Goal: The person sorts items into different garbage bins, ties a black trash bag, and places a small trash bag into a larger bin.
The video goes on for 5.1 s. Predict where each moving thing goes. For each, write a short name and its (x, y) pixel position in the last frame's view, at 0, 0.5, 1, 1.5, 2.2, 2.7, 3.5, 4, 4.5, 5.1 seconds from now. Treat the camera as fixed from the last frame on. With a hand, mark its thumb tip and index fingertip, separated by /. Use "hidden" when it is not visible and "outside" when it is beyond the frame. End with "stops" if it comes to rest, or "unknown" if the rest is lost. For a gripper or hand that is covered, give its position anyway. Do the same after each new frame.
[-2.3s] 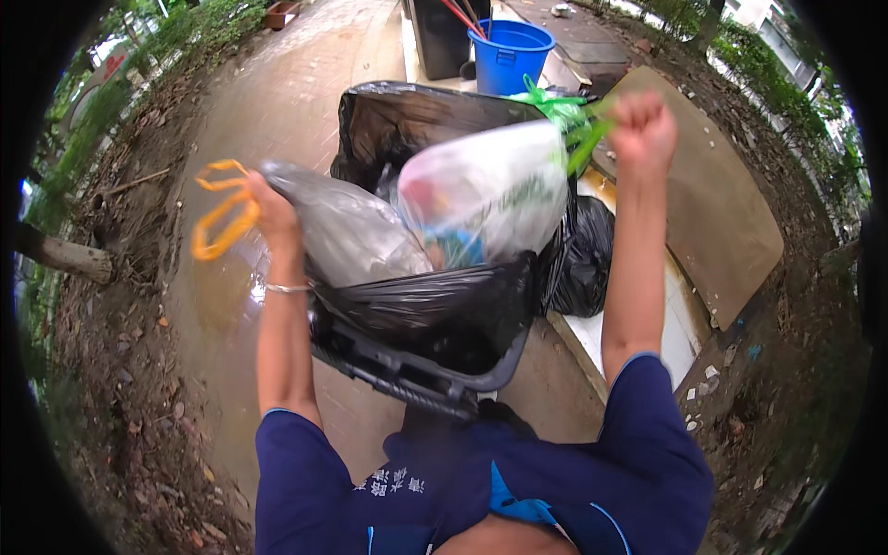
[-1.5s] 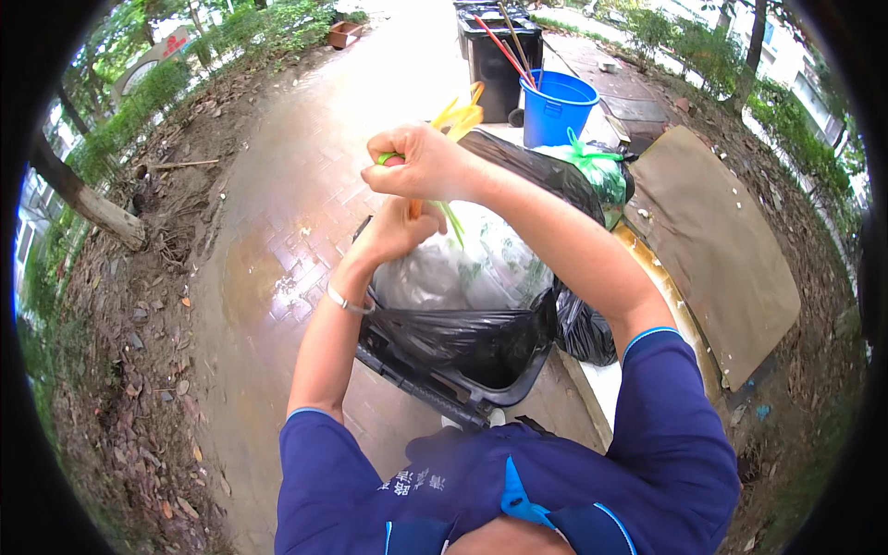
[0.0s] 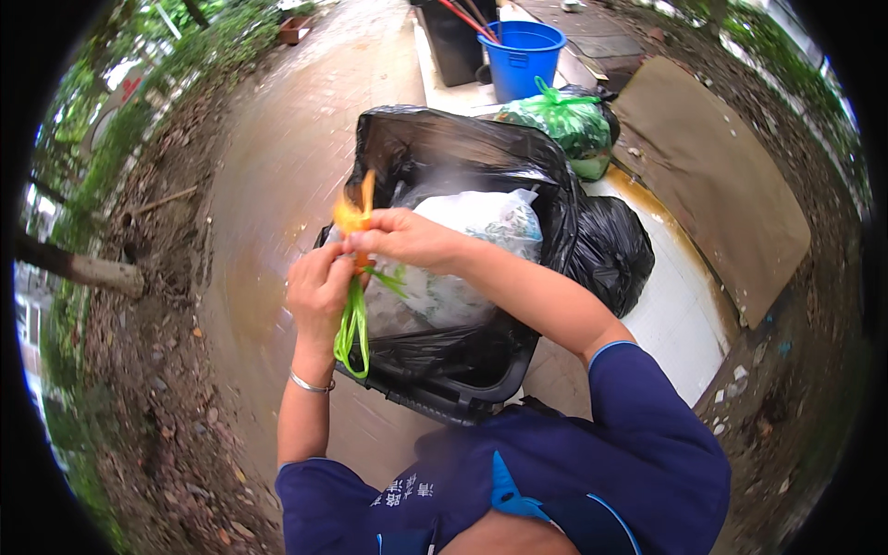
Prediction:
translucent gray trash bag with orange drawstring: (388, 302) (373, 268) (351, 253) (360, 255) (352, 247) (362, 261) (382, 285) (435, 231) (619, 104) (657, 202)
white printed trash bag with green drawstring: (472, 250) (475, 278) (468, 244) (468, 247) (468, 246) (484, 283) (483, 297) (546, 214) (716, 165) (677, 241)
dark gray wheelie bin: (455, 305) (455, 305) (455, 305) (455, 305) (455, 305) (455, 305) (455, 305) (455, 305) (440, 276) (440, 281)
left hand: (361, 271)/(348, 263) (390, 337)/(377, 346) (384, 292)/(385, 275) (372, 303)/(381, 302) (368, 284)/(373, 263) (379, 307)/(374, 306) (391, 385)/(383, 370) (365, 413)/(342, 397) (403, 404)/(386, 391) (386, 432)/(390, 435)
right hand: (349, 243)/(340, 250) (407, 200)/(416, 223) (385, 301)/(363, 292) (401, 306)/(407, 294) (373, 278)/(363, 276) (396, 252)/(388, 249) (430, 274)/(420, 255) (496, 120)/(489, 107) (753, 33)/(750, 33) (703, 173)/(704, 173)

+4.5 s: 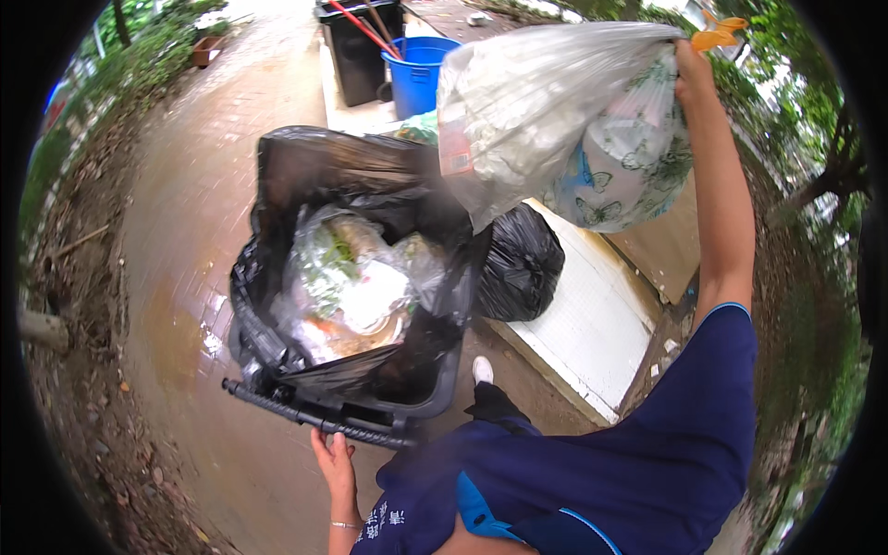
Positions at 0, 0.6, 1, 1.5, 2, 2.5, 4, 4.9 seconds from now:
translucent gray trash bag with orange drawstring: (524, 111) (563, 205) (578, 159) (526, 172) stops
white printed trash bag with green drawstring: (624, 160) (587, 241) (558, 196) (508, 195) stops
large black trash bag: (358, 271) (335, 296) (317, 291) (348, 295) (351, 304) (356, 307) (349, 336) (358, 338)
dark gray wheelie bin: (354, 298) (340, 317) (322, 322) (346, 320) (351, 327) (351, 338) stops
left hand: (339, 434)/(318, 424) (328, 466)/(333, 468) (331, 485)/(338, 483) (347, 463)/(344, 464) (323, 469)/(309, 466) (414, 421)/(386, 397) (353, 335)/(346, 322) (355, 325)/(353, 319)
right hand: (668, 34)/(665, 34) (610, 170)/(611, 170) (530, 174)/(529, 177) (476, 197)/(465, 203) (450, 175)/(440, 179) (465, 288)/(455, 288) (376, 343)/(349, 292) (353, 341)/(327, 313)

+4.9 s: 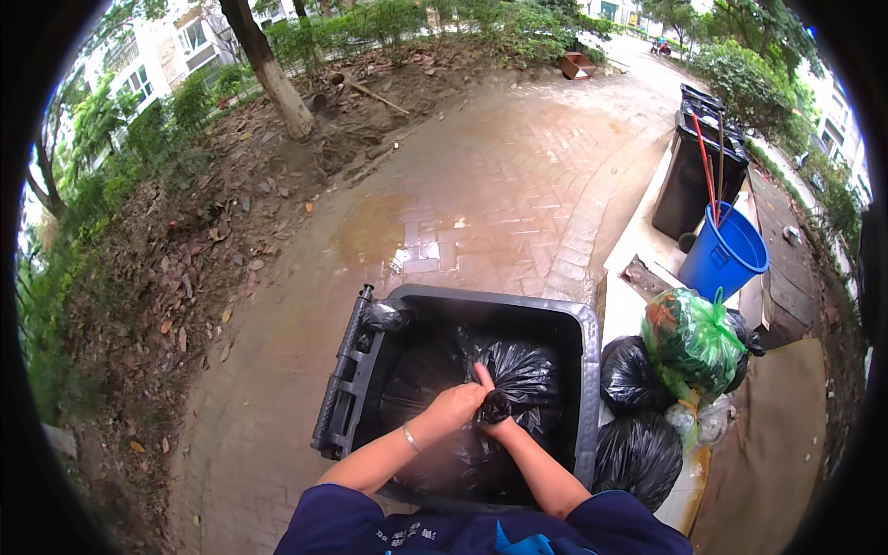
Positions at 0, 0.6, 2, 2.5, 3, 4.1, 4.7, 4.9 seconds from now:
large black trash bag: (472, 402) (474, 398) (454, 478) (516, 523) (558, 549) outside outside outside
dark gray wheelie bin: (469, 400) (470, 397) (443, 437) (487, 491) outside outside outside outside
left hand: (475, 404)/(480, 398) (334, 401)/(319, 375) (315, 394)/(314, 390) (409, 480)/(402, 476) outside outside outside outside
right hand: (462, 406)/(473, 371) (460, 395)/(454, 390) (465, 463)/(468, 449) (562, 507)/(555, 491) (603, 553)/(590, 549) outside outside outside

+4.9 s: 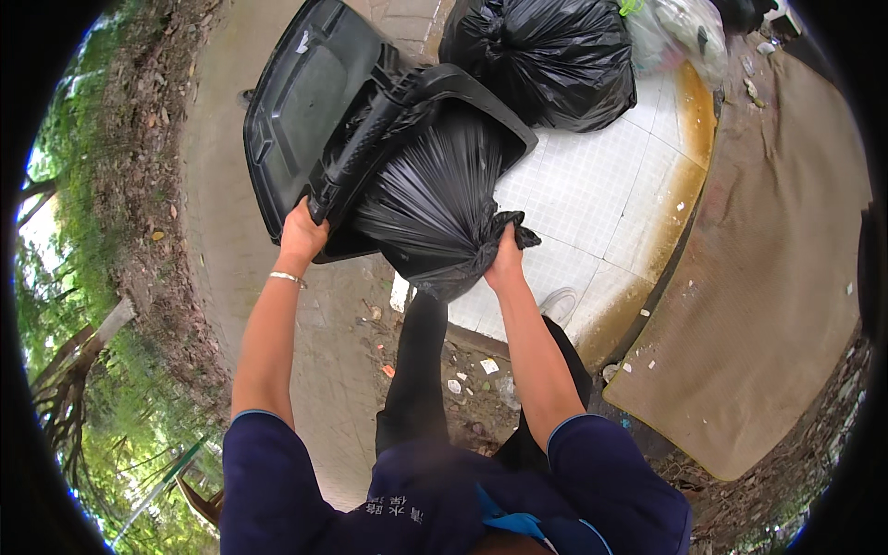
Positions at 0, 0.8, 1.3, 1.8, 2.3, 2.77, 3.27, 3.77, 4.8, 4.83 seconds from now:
large black trash bag: (437, 201) (521, 346) (540, 299) (596, 349) (630, 388) (634, 346) (608, 282) (579, 254) (598, 257) (598, 257)
dark gray wheelie bin: (375, 132) (356, 116) (373, 153) stops
left hand: (322, 218)/(316, 201) (336, 222)/(331, 208) (436, 380)/(434, 309) (574, 408)/(612, 398) (578, 435)/(591, 428) (518, 261)/(531, 268) (454, 164)/(466, 152) (592, 228)/(586, 221) (518, 150)/(541, 166) (509, 145)/(530, 162)
right hand: (510, 221)/(489, 215) (668, 495)/(664, 481) (570, 319)/(566, 316) (618, 415)/(610, 402) (644, 450)/(619, 431) (702, 425)/(676, 431) (718, 396)/(698, 394) (584, 235)/(591, 237) (637, 286)/(617, 292) (635, 287)/(615, 296)

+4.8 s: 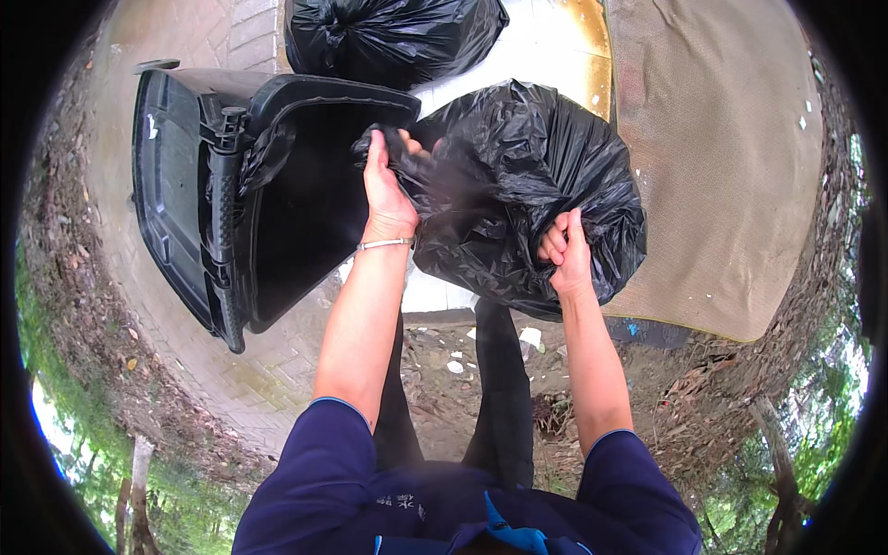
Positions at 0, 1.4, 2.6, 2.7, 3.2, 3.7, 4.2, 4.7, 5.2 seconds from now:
large black trash bag: (524, 198) (521, 204) (507, 197) (506, 200) (515, 200) (527, 206) (526, 207) (518, 200) (509, 206)
left hand: (372, 125)/(403, 132) (505, 196)/(463, 229) (473, 210)/(486, 188) (452, 284)/(461, 264) (464, 168)/(485, 191) (525, 219)/(524, 207) (522, 239)/(542, 213) (499, 192)/(526, 184) (453, 281)/(446, 255)
right hand: (581, 209)/(563, 228) (504, 247)/(526, 256) (572, 109)/(565, 117) (596, 119)/(588, 123) (622, 159)/(606, 163) (560, 212)/(536, 184) (564, 232)/(557, 227) (523, 185)/(511, 178) (580, 181)/(578, 170)

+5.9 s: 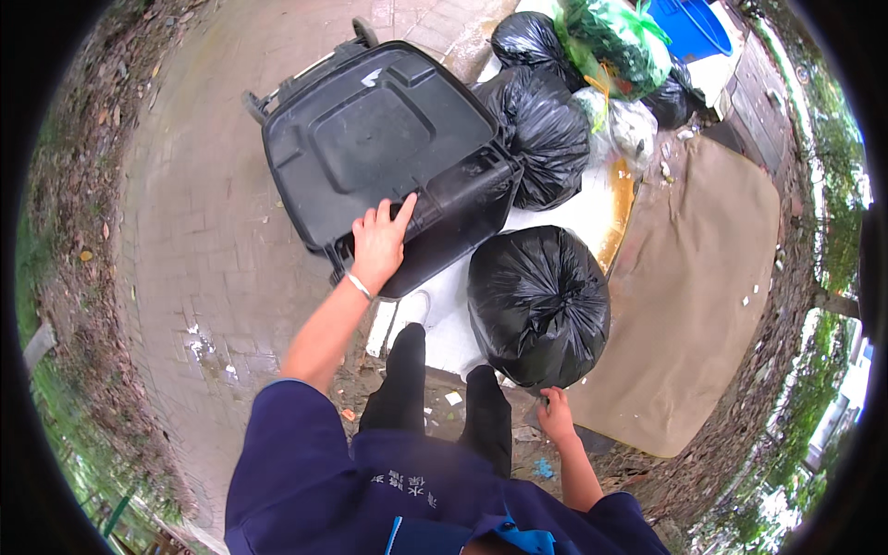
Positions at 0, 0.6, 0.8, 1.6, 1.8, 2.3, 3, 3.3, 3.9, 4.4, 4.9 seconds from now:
dark gray wheelie bin: (388, 166) (312, 117) (316, 103) (262, 48) (284, 21) outside outside outside outside outside outside
left hand: (393, 240)/(412, 195) (196, 61)/(194, 53) (205, 37)/(203, 29) outside (188, 65)/(177, 36) (182, 32)/(176, 36) outside outside outside outside outside
right hand: (541, 407)/(545, 392) (532, 269)/(533, 248) (504, 234)/(507, 212) (373, 66)/(396, 36) (372, 37)/(401, 13) outside outside outside outside outside outside

